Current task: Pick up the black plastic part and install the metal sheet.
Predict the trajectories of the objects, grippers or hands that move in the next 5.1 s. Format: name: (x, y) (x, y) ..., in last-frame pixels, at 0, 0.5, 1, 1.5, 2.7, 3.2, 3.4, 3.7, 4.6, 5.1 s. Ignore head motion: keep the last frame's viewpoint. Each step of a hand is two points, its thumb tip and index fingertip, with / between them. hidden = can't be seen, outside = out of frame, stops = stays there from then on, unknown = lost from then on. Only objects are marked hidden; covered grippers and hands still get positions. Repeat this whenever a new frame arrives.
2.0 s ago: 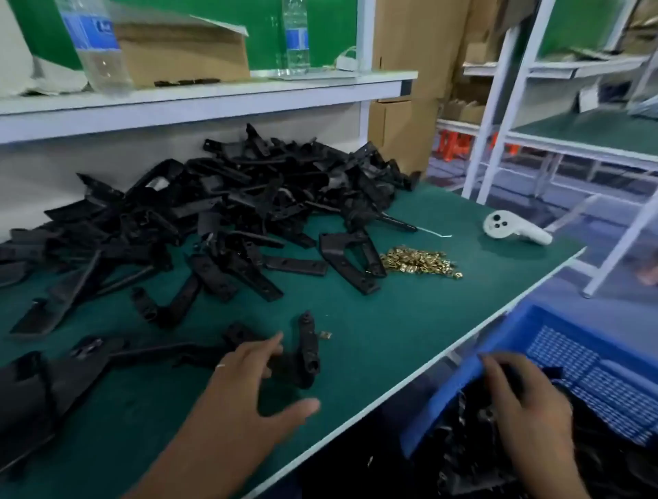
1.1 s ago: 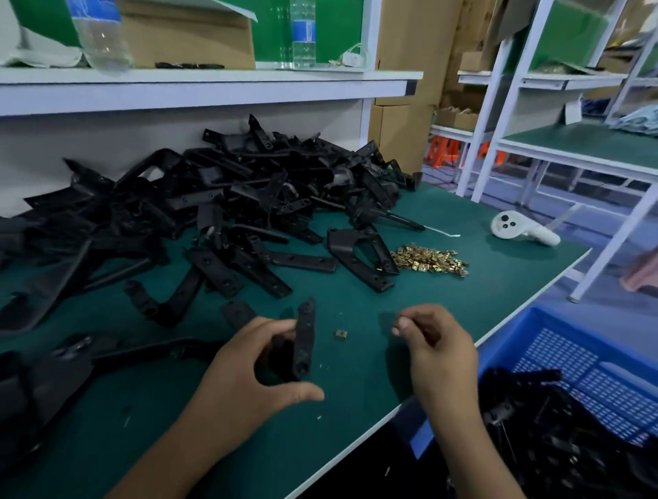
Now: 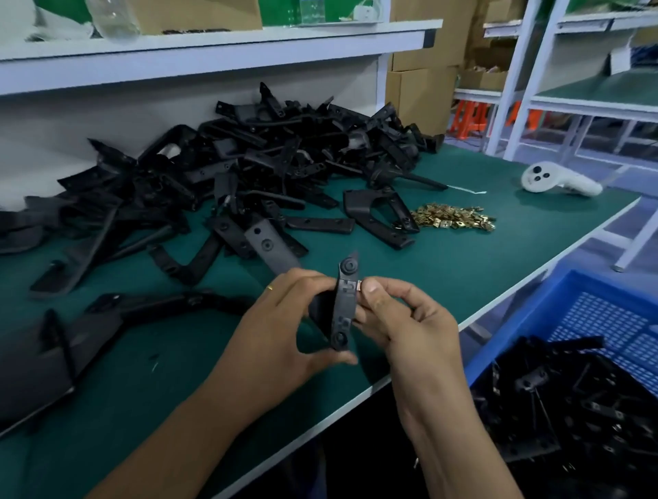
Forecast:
black angled plastic bracket: (335, 307) (344, 312) (308, 285) (299, 283) (308, 297) (471, 302) (557, 305) hidden hidden hidden
black angled plastic bracket: (188, 302) (188, 302) (188, 302) (188, 302) (188, 302) (188, 302) (188, 302) (188, 302) (279, 286) (269, 294)
small brass metal clip: (359, 287) (360, 293) (318, 262) (311, 262) (323, 279) hidden hidden hidden hidden hidden
small brass metal clip: (359, 284) (359, 284) (359, 284) (348, 290) (312, 315) hidden hidden hidden hidden hidden
left hand: (360, 362)/(343, 289) (360, 365)/(350, 294) (341, 341)/(318, 275) (322, 334)/(308, 265) (330, 354)/(318, 281) unknown
right hand: (366, 284)/(360, 287) (368, 293)/(364, 298) (391, 258)/(394, 265) (353, 291)/(351, 291) (317, 321)/(316, 304) unknown

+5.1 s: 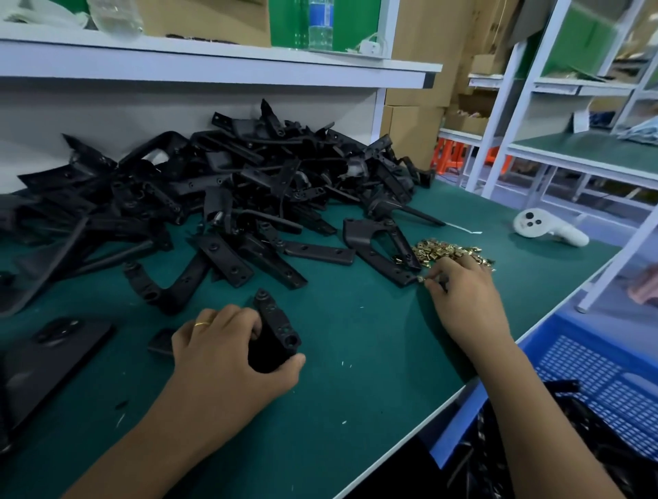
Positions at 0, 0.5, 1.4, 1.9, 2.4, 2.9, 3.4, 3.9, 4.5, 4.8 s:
black angled plastic bracket: (270, 337) (280, 337) (301, 345) (312, 349) (315, 352) (309, 355) (302, 347) (296, 338) (301, 324) (296, 322)
small brass metal clip: hidden (397, 322) (333, 322) (336, 323) (337, 323) (320, 320) (312, 311) (306, 303) (302, 302) (299, 298)
small brass metal clip: (421, 279) (421, 279) (421, 279) (421, 279) (421, 279) (421, 279) (421, 279) (398, 299) (324, 320) (312, 330)
left hand: (305, 355)/(267, 346) (308, 364)/(279, 340) (320, 382)/(309, 315) (322, 389)/(316, 322) (329, 390)/(323, 320) (330, 391)/(313, 322) unknown
right hand: (431, 280)/(430, 280) (396, 329)/(392, 317) (341, 327)/(338, 331) (348, 314)/(344, 347) (348, 311)/(345, 346) (328, 310)/(328, 334) (426, 288)/(432, 267) (404, 303)/(404, 301) (327, 327)/(327, 317) (325, 326)/(317, 332)

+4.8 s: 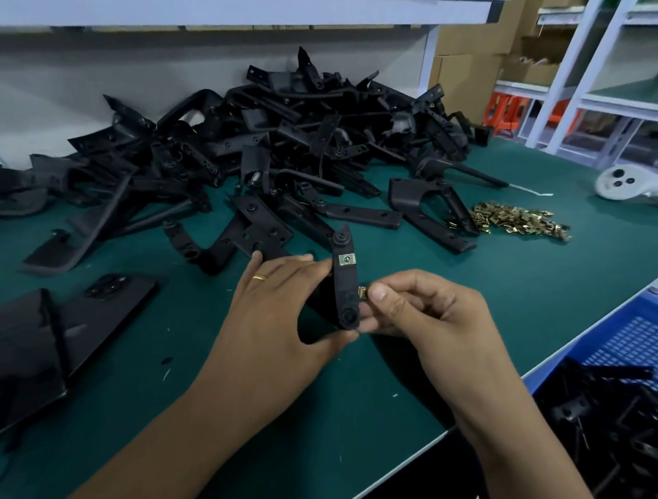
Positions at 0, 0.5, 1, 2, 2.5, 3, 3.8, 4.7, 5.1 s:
black angled plastic bracket: (214, 257) (214, 257) (214, 257) (214, 257) (210, 256) (298, 305) (340, 310) (337, 295) (339, 299)
small brass metal clip: (363, 293) (359, 304) (354, 310) hidden hidden hidden hidden hidden hidden
small brass metal clip: hidden hidden hidden hidden hidden hidden hidden (382, 290) (390, 277)
left hand: (360, 332)/(339, 264) (348, 337)/(329, 266) (344, 344)/(331, 281) (249, 248)/(227, 223) (233, 278)/(209, 266) (347, 321)/(320, 291) (328, 304)/(332, 284) (328, 316)/(351, 249) (326, 316)/(349, 246)
right hand: (377, 290)/(368, 296) (367, 296)/(376, 325) (358, 297)/(373, 333) (606, 260)/(564, 246) (467, 257)/(430, 279) (495, 268)/(503, 256) (498, 259)/(490, 248) (397, 288)/(386, 293) (393, 286)/(374, 279)

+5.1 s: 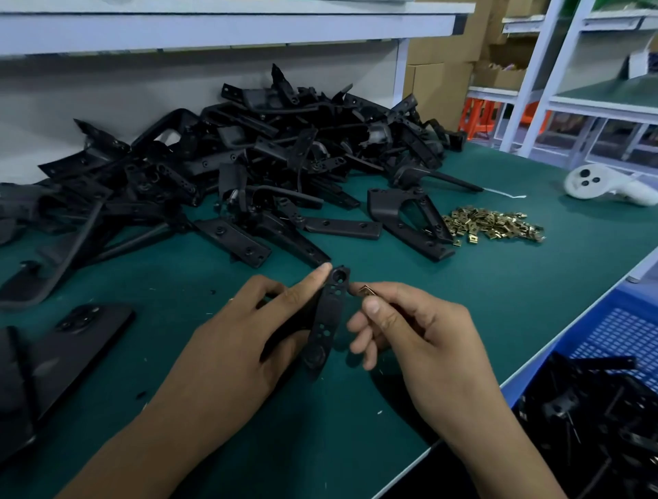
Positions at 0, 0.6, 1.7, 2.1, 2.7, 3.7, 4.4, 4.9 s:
small brass metal clip: (367, 292) (352, 302) (348, 298) (332, 286) (336, 291) (338, 293) stops
left hand: (304, 337)/(324, 264) (310, 341)/(332, 267) (317, 342)/(343, 281) (301, 344)/(324, 286) (306, 338)/(325, 280) (299, 341)/(327, 287) (303, 339)/(326, 289) (305, 342)/(326, 293)
right hand: (371, 300)/(352, 295) (355, 319)/(358, 300) (414, 272)/(419, 267) (475, 244)/(471, 239) (467, 257)/(469, 254) (454, 262)/(463, 248) (457, 275)/(454, 246) (450, 273)/(461, 272)

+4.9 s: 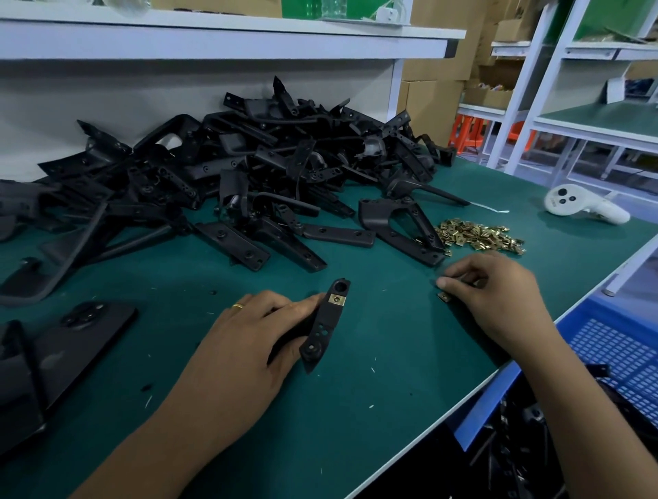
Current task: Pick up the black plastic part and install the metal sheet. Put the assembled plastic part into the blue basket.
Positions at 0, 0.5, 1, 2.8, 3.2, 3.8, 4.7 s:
black angled plastic bracket: (316, 325) (320, 324) (315, 311) (503, 414) hidden hidden hidden
small brass metal clip: (337, 299) (336, 301) (323, 287) hidden hidden hidden hidden
small brass metal clip: hidden (446, 264) (328, 333) hidden hidden hidden hidden
left hand: (303, 341)/(324, 296) (300, 340)/(321, 292) (290, 329)/(302, 275) unknown
right hand: (437, 281)/(447, 280) (452, 269)/(460, 273) (331, 339)/(328, 312) unknown

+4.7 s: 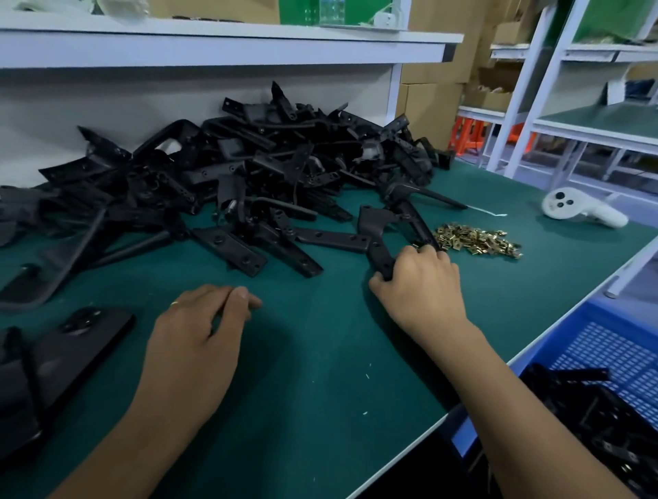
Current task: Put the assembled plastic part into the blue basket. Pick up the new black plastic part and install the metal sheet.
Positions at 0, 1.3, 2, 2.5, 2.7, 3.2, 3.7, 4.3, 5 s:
black angled plastic bracket: (374, 239) (309, 318) (307, 312) (308, 309) (312, 310) (319, 317) (320, 312) (316, 313) (312, 312)
small brass metal clip: hidden (424, 299) (377, 298) (373, 304) (371, 305) (356, 308) (349, 299) (344, 304) (340, 299)
left hand: (234, 289)/(260, 303) (285, 346)/(282, 318) (289, 343)/(291, 289) (295, 342)/(296, 289) (297, 343)/(300, 288) (304, 347)/(306, 291) (300, 347)/(300, 290) (295, 345)/(293, 292) (297, 340)/(292, 290)
right hand: (377, 271)/(404, 275) (430, 306)/(430, 294) (386, 304)/(380, 303) (382, 302)/(374, 296) (381, 298)/(373, 308) (368, 297)/(370, 327) (361, 288)/(365, 317) (452, 254)/(454, 258) (424, 279)/(434, 280)

